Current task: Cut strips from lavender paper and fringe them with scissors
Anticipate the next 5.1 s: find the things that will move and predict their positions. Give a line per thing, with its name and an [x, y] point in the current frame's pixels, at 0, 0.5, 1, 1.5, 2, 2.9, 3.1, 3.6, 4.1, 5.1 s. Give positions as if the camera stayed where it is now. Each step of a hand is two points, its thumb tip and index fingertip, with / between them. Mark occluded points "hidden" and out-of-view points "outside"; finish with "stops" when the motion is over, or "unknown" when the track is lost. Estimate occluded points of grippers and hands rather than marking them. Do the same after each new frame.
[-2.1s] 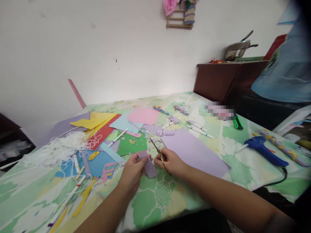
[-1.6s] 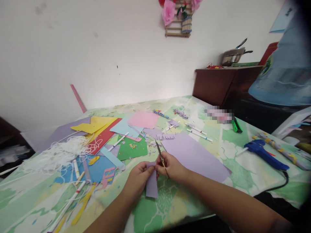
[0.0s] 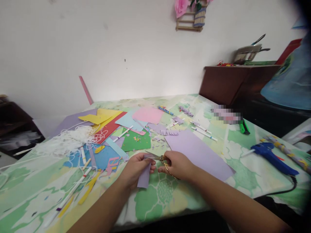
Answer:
lavender paper strip: [145, 174] [144, 174] [144, 174] [145, 161] [144, 162] [141, 171] [143, 173] [145, 160] stops
left hand: [154, 158]/[154, 158] [154, 161]/[155, 162] [152, 162]/[156, 163] [152, 162]/[154, 164] [153, 162]/[154, 165] [150, 157]/[150, 156] [152, 159]/[153, 161] [153, 161]/[155, 162] [153, 162]/[155, 164] [151, 162]/[154, 168]

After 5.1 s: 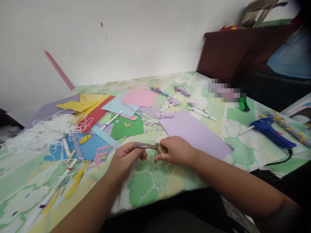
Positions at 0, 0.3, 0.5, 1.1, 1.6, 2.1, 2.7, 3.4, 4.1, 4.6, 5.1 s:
lavender paper strip: [137, 146] [138, 146] [139, 147] [137, 159] [132, 160] [135, 146] [135, 149] [136, 149] [137, 148] [138, 149] [136, 150]
left hand: [143, 148]/[146, 154] [143, 148]/[145, 155] [142, 148]/[145, 156] [144, 148]/[146, 153] [140, 144]/[141, 148] [143, 147]/[146, 150] [145, 149]/[148, 154] stops

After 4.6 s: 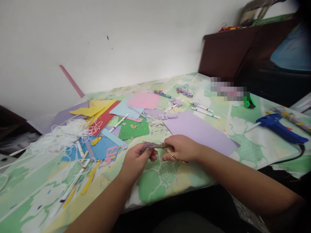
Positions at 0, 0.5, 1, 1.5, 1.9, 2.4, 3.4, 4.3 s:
lavender paper strip: [145, 148] [144, 148] [144, 149] [144, 149] [144, 148] [143, 156] [143, 151] [144, 164]
left hand: [152, 147]/[156, 151] [151, 149]/[154, 152] [152, 148]/[155, 154] [152, 149]/[154, 154] [152, 148]/[155, 152] [147, 144]/[150, 146] [151, 149]/[155, 153] [152, 149]/[154, 152]

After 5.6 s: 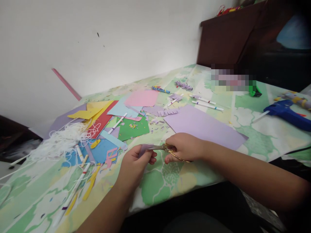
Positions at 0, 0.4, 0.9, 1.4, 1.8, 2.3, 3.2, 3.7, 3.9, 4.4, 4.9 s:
lavender paper strip: [144, 150] [143, 151] [145, 151] [143, 149] [144, 150] [144, 151] [145, 150] [145, 151] [145, 151] [147, 162] [146, 161]
left hand: [152, 150]/[154, 151] [153, 149]/[155, 153] [154, 150]/[155, 153] [150, 148]/[152, 152] [153, 149]/[155, 155] [152, 150]/[156, 156] [153, 151]/[155, 154] [154, 151]/[157, 157] [153, 152]/[156, 159] [153, 152]/[155, 155] [151, 152]/[154, 156]

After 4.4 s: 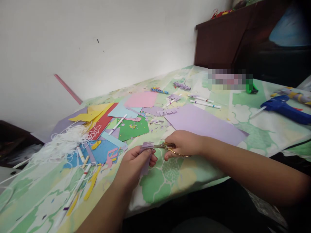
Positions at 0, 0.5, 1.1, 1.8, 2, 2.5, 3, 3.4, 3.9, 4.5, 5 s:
lavender paper strip: [146, 159] [145, 158] [145, 151] [145, 148] [145, 147] [147, 156] [147, 155] [143, 150] [145, 148] [147, 154] [145, 154]

